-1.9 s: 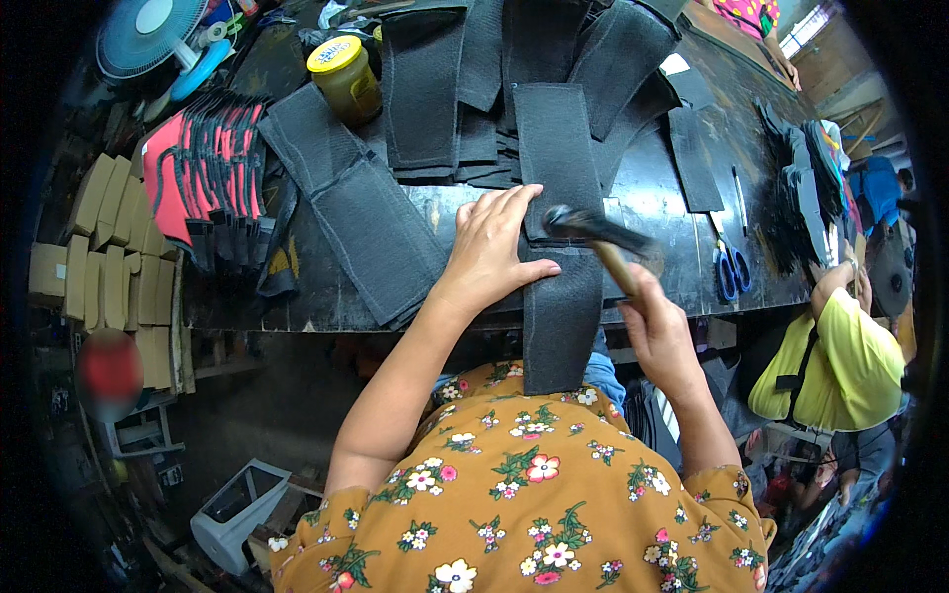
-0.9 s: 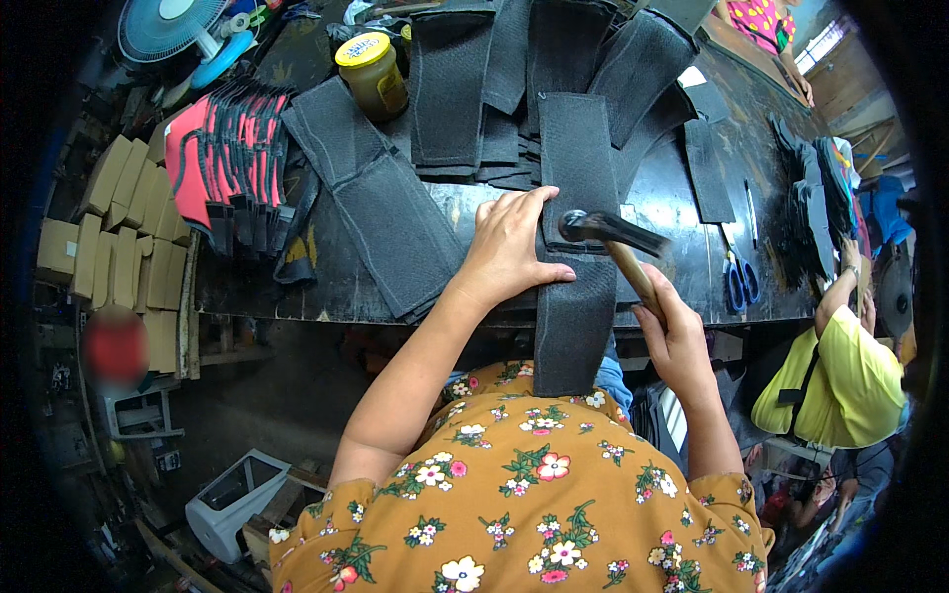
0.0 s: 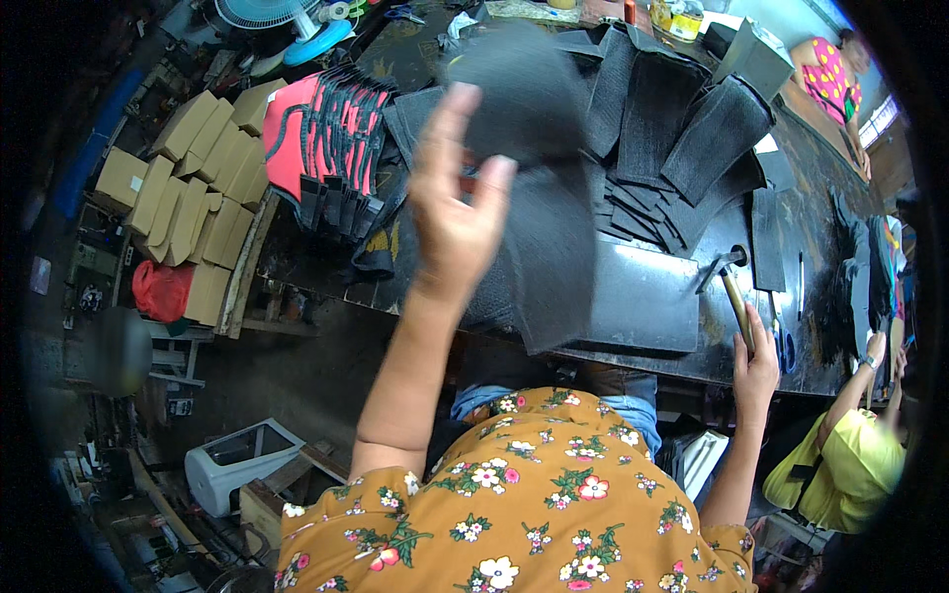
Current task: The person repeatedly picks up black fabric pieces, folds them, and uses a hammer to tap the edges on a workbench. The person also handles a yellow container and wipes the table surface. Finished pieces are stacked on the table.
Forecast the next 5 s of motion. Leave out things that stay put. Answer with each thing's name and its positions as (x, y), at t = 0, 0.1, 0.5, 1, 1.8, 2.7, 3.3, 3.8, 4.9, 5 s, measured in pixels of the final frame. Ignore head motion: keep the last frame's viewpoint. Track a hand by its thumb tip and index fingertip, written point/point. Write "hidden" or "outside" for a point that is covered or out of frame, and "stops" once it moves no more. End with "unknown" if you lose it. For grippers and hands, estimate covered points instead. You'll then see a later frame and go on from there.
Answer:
wooden-handled hammer: (733, 296) (735, 293) (744, 286) (752, 304) (752, 304) (752, 304) (752, 304) (752, 304) (676, 314) (670, 308)
black seamed fabric strip: (537, 175) (464, 156) (453, 187) stops
black seamed fabric strip: (767, 240) (767, 240) (767, 240) (768, 235) (707, 304) (705, 322) (687, 316) (668, 305) (636, 277) (636, 275)
left hand: (503, 173)/(474, 107) (441, 155)/(399, 104) (427, 182)/(427, 172) (457, 203)/(456, 179) (660, 317)/(670, 278) (667, 345)/(675, 324) (640, 326)/(656, 309) (638, 299)/(640, 242) (618, 321)/(616, 232) (619, 321)/(617, 231)
right hand: (742, 338)/(753, 304) (743, 332)/(753, 299) (746, 312)/(755, 302) (766, 243)/(783, 242) (725, 330)/(699, 295) (682, 352)/(682, 317) (682, 335)/(673, 316) (668, 327)/(658, 321) (690, 370)/(701, 330) (684, 367)/(695, 325)

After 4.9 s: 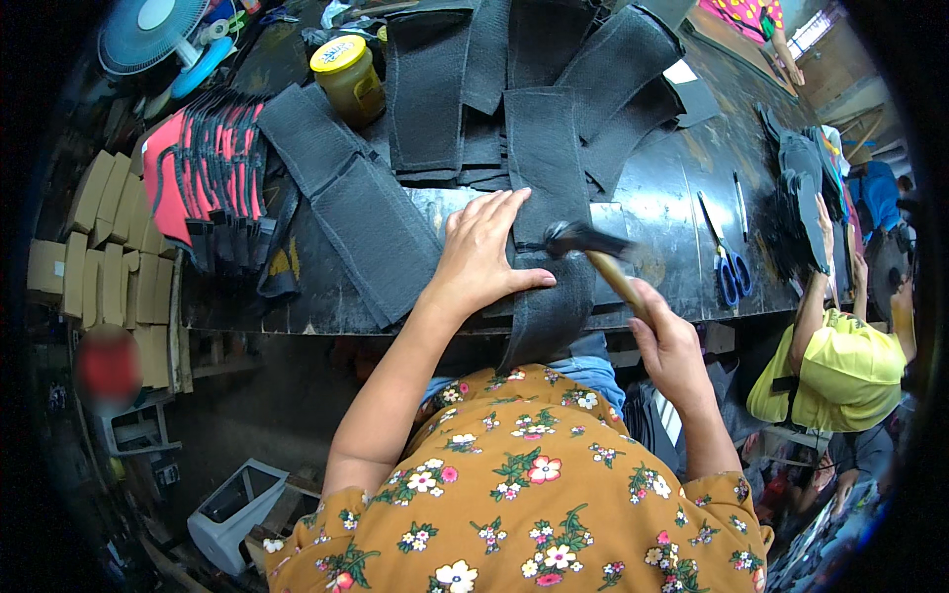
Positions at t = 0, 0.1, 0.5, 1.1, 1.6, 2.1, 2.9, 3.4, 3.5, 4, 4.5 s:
wooden-handled hammer: (605, 267) (596, 261) (562, 257) (639, 266) (688, 243) (677, 216) (701, 258) stops
black seamed fabric strip: (550, 237) (551, 235) (551, 234) (550, 237) (530, 160) (350, 181) (341, 182) stops
black seamed fabric strip: (635, 130) (635, 130) (635, 130) (635, 130) (635, 130) (635, 130) (681, 167) (728, 184) (708, 222) (619, 253) (630, 276)
left hand: (546, 283)/(523, 191) (547, 284)/(524, 190) (547, 281)/(520, 188) (544, 280)/(522, 191) (504, 206)/(475, 115) (329, 184)/(327, 168) (457, 184)/(455, 146) (564, 243)/(568, 207) (587, 241)/(586, 205) (592, 255)/(590, 219) (600, 300)/(601, 257)
right hand: (636, 320)/(638, 276) (628, 318)/(630, 272) (607, 310)/(605, 262) (659, 321)/(662, 280) (701, 283)/(709, 251) (690, 234)/(697, 226) (696, 146)/(705, 148) (765, 169)/(766, 157) (744, 196)/(740, 168) (628, 272)/(615, 216) (609, 300)/(607, 249)

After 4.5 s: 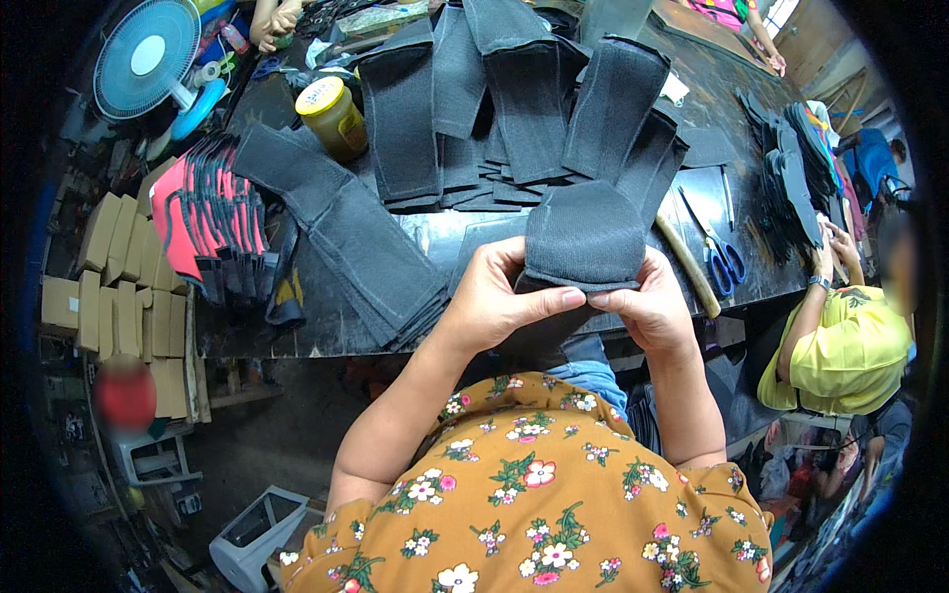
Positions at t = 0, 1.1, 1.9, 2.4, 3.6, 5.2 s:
wooden-handled hammer: (678, 252) (678, 252) (678, 252) (732, 219) (545, 283) (682, 229)
black seamed fabric strip: (578, 273) (548, 268) (569, 254) (531, 260) (517, 249) (340, 202)
left hand: (576, 302)/(575, 261) (552, 281)/(550, 257) (540, 265)/(553, 208) (515, 266)/(514, 212) (488, 247)/(499, 222) (416, 259)/(382, 213)
right hand: (587, 302)/(582, 253) (575, 278)/(562, 263) (627, 259)/(630, 230) (741, 252)/(747, 231) (582, 325)/(564, 271) (672, 156)/(681, 163)

